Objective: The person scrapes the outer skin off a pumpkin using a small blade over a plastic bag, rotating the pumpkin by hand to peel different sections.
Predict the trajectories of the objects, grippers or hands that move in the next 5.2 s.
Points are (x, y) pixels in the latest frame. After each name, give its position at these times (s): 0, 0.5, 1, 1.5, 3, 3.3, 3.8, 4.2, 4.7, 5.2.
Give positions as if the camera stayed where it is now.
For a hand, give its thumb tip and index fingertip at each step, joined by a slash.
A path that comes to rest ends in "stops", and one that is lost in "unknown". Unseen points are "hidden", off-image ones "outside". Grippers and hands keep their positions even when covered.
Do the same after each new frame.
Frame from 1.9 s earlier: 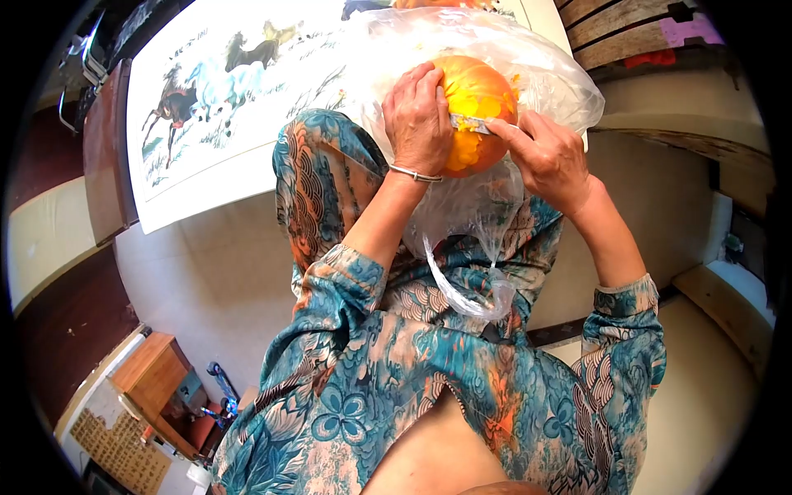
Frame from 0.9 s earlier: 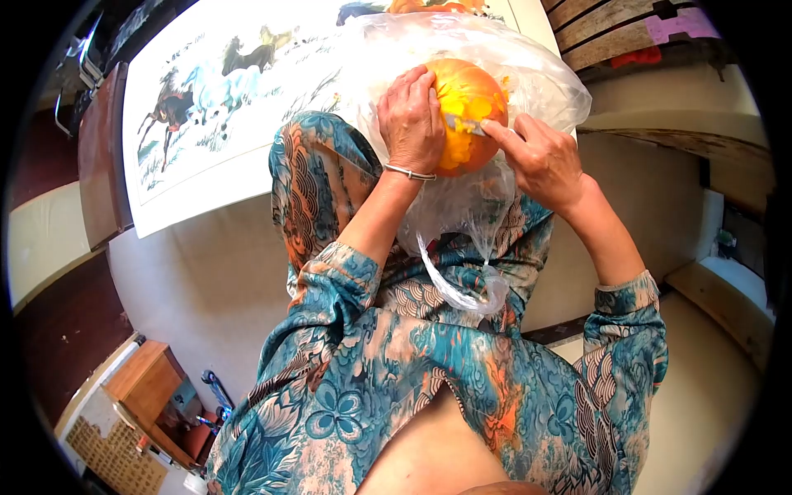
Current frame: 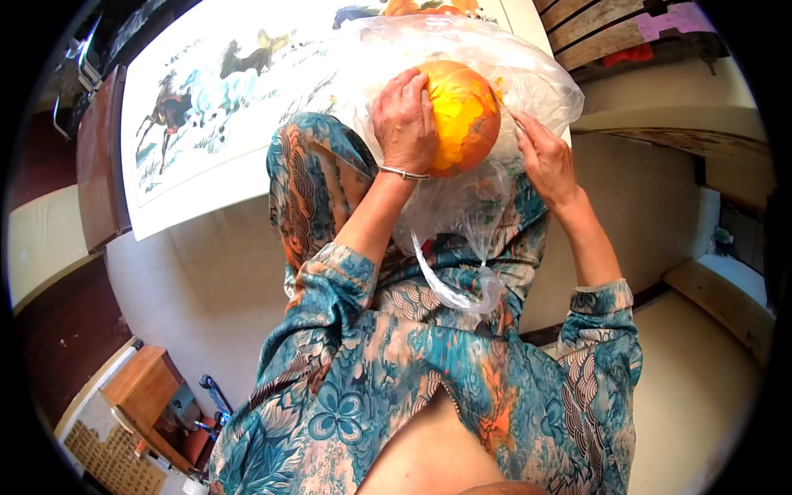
orange pumpkin: (448, 118) (447, 116) (449, 116) (449, 118) (453, 118) (451, 118) (454, 120) (458, 120) (464, 120) (466, 120)
small metal knife: (502, 103) (465, 128) (462, 124) (466, 117) (475, 107) (475, 104) (478, 103) (489, 97) (489, 117) (487, 106)
left hand: (424, 95)/(424, 79) (423, 92)/(423, 76) (424, 92)/(426, 77) (426, 97)/(426, 78) (429, 97)/(428, 80) (429, 96)/(428, 80) (430, 94)/(432, 78) (437, 92)/(442, 79) (437, 98)/(423, 80) (447, 104)/(433, 84)
right hand: (523, 131)/(513, 109) (503, 153)/(478, 129) (501, 145)/(478, 124) (505, 139)/(482, 119) (510, 120)/(490, 105) (507, 118)/(490, 105) (509, 112)/(491, 100) (517, 118)/(505, 103) (522, 139)/(506, 120) (516, 124)/(502, 108)

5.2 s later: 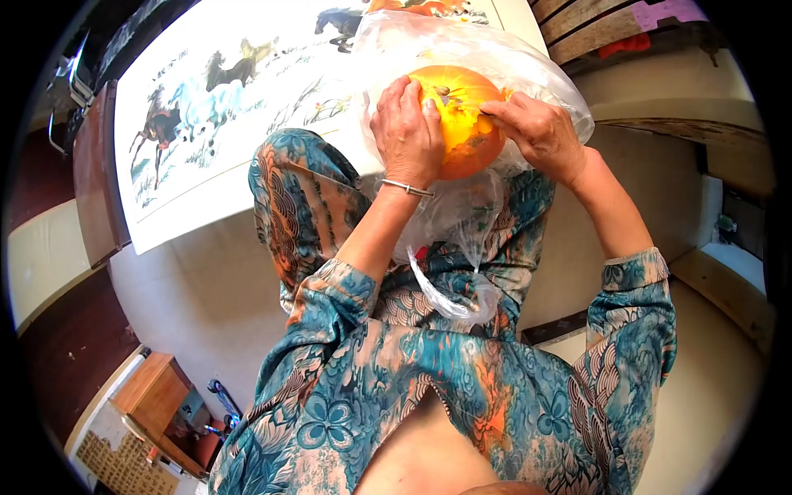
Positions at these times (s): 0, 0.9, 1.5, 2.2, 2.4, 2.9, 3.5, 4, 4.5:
small metal knife: (471, 106) (474, 107) (477, 108) (479, 108) (471, 93) (484, 112) stops
right hand: (503, 123)/(487, 107) (512, 125)/(492, 109) (514, 124)/(496, 113) (503, 124)/(494, 110) (493, 105)/(483, 89) (514, 133)/(500, 115) (512, 127)/(507, 113) (525, 131)/(507, 116) (522, 121)/(503, 108)

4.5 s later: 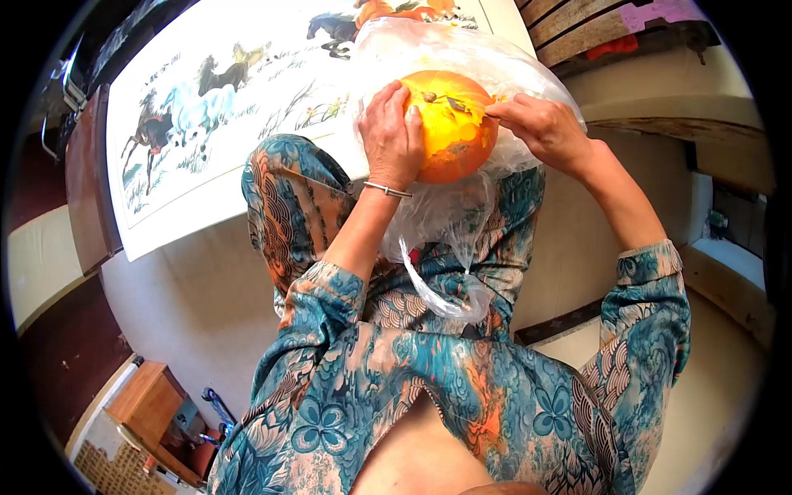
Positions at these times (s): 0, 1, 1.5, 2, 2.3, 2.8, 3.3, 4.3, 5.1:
orange pumpkin: (442, 126) (446, 127) (452, 124) (432, 141) (430, 141) (432, 137) stops
small metal knife: (476, 111) (474, 98) (483, 82) (468, 87) (457, 75) (454, 137) (455, 135) (464, 118) (464, 133)
left hand: (414, 111)/(405, 92) (415, 111)/(407, 90) (423, 111)/(416, 90) (402, 159)/(391, 136) (401, 122)/(395, 97) (401, 115)/(386, 89) (401, 113)/(387, 88) (407, 114)/(395, 89) (407, 113)/(398, 88)
right hand: (510, 122)/(490, 109) (504, 114)/(487, 102) (500, 94)/(491, 82) (479, 96)/(472, 86) (472, 80)/(462, 66) (494, 155)/(472, 137) (494, 151)/(471, 134) (500, 134)/(478, 119) (504, 146)/(481, 131)

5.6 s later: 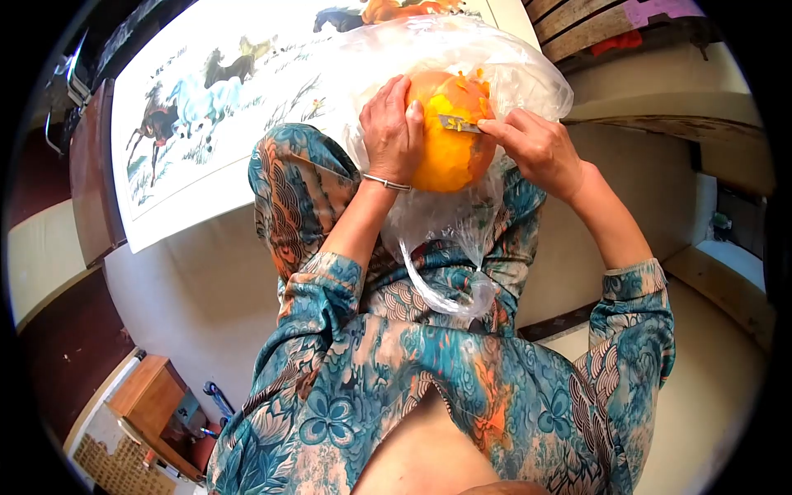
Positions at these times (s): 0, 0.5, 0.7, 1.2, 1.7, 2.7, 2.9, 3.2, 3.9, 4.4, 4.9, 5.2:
small metal knife: (467, 125) (456, 115) (468, 115) (463, 115) (472, 119) (452, 107) (470, 113) (451, 103) (465, 113) (457, 106) stops
right hand: (507, 136)/(483, 120) (498, 128)/(475, 111) (507, 126)/(486, 113) (505, 128)/(484, 115) (510, 133)/(489, 122) (494, 116)/(469, 103) (510, 126)/(489, 114) (490, 112)/(471, 101) (504, 123)/(485, 110) (494, 114)/(478, 104) (491, 109)/(476, 100) (486, 110)/(473, 101)

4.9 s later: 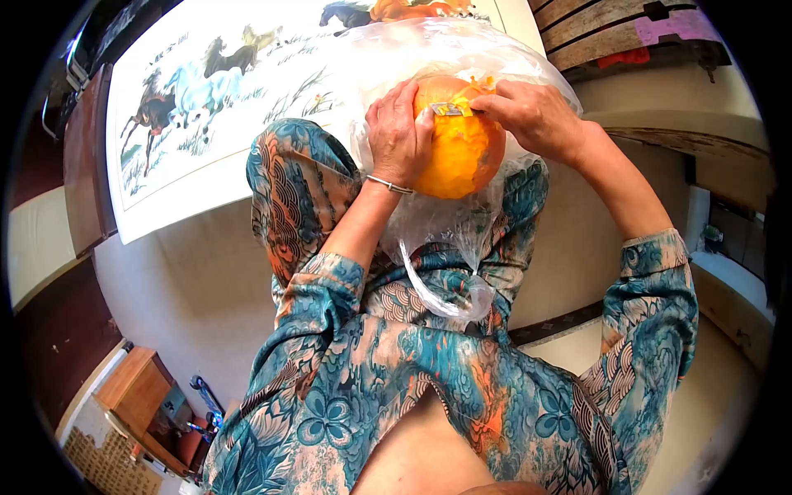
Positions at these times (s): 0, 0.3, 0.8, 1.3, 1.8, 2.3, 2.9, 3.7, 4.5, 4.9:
small metal knife: (459, 109) (457, 107) (464, 105) (462, 96) (482, 108) (478, 109) (476, 106) (484, 114) (487, 111) (493, 100)
left hand: (429, 113)/(414, 84) (427, 115)/(414, 86) (428, 115)/(416, 86) (433, 110)/(419, 83) (434, 115)/(421, 87) (441, 96)/(430, 80) (439, 101)/(431, 83) (441, 102)/(434, 84) stops
right hand: (496, 113)/(482, 104) (491, 115)/(479, 105) (491, 117)/(482, 105) (490, 107)/(478, 95) (515, 129)/(498, 114) (513, 127)/(494, 112) (508, 124)/(491, 107) (518, 129)/(501, 115) (514, 126)/(501, 112) (518, 121)/(510, 108)

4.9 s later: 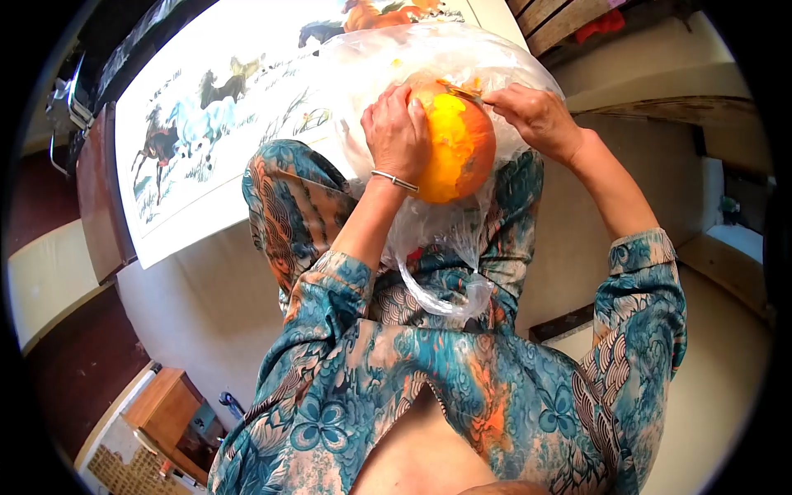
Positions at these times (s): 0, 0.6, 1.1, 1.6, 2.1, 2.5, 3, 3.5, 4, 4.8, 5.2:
small metal knife: (465, 93) (467, 124) (461, 123) (456, 124) (457, 114) (453, 126) (462, 117) (455, 110) (449, 115) (448, 116) (454, 121)
right hand: (494, 109)/(483, 98) (500, 147)/(485, 128) (495, 149)/(480, 128) (493, 148)/(475, 130) (493, 138)/(474, 117) (489, 150)/(470, 127) (498, 141)/(481, 119) (490, 137)/(472, 117) (485, 139)/(466, 120) (481, 136)/(465, 116) (488, 141)/(471, 126)

